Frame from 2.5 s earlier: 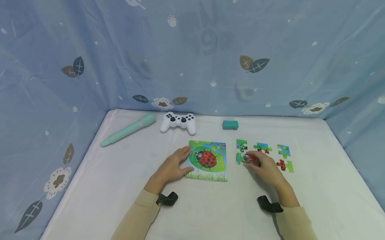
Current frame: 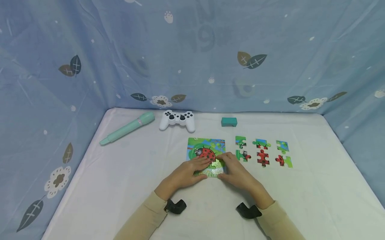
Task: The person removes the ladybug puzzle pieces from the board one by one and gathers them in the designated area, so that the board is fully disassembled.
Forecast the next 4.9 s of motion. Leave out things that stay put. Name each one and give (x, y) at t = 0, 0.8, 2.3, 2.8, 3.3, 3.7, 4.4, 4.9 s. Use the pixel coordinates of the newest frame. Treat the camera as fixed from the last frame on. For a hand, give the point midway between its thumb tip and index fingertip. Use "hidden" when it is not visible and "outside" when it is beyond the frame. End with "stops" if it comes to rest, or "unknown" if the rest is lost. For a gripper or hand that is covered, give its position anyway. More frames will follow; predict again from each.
green grass corner puzzle piece: (218, 168) (219, 168) (270, 169) (290, 177) stops
left hand: (210, 171) (210, 171) (210, 171) (209, 171) (209, 171) (210, 171) (200, 167) (198, 168)
right hand: (218, 168) (218, 167) (273, 169) (294, 178) (290, 178) (295, 174) (246, 171) (211, 168)

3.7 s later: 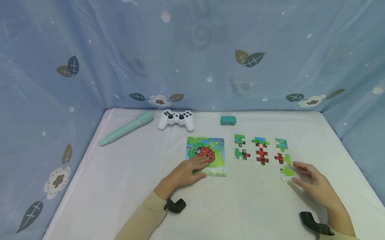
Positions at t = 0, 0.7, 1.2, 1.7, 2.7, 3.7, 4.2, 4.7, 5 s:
grass edge puzzle piece with ladybug legs: hidden (205, 170) (205, 170) (204, 169) (211, 166) (264, 170) stops
left hand: (209, 170) (199, 166) stops
right hand: (294, 171) (245, 170) (211, 167) (210, 168) (214, 166) (268, 171) (270, 175) (270, 171) (257, 169)

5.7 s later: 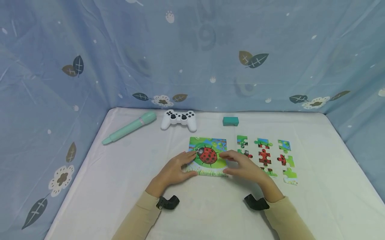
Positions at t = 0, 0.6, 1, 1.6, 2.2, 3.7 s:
leaf and grass corner puzzle piece: hidden (193, 169) (193, 169) (194, 168) (194, 166) (243, 170)
right hand: (222, 165) (199, 164) (197, 165) (197, 164) (198, 163) (246, 170)

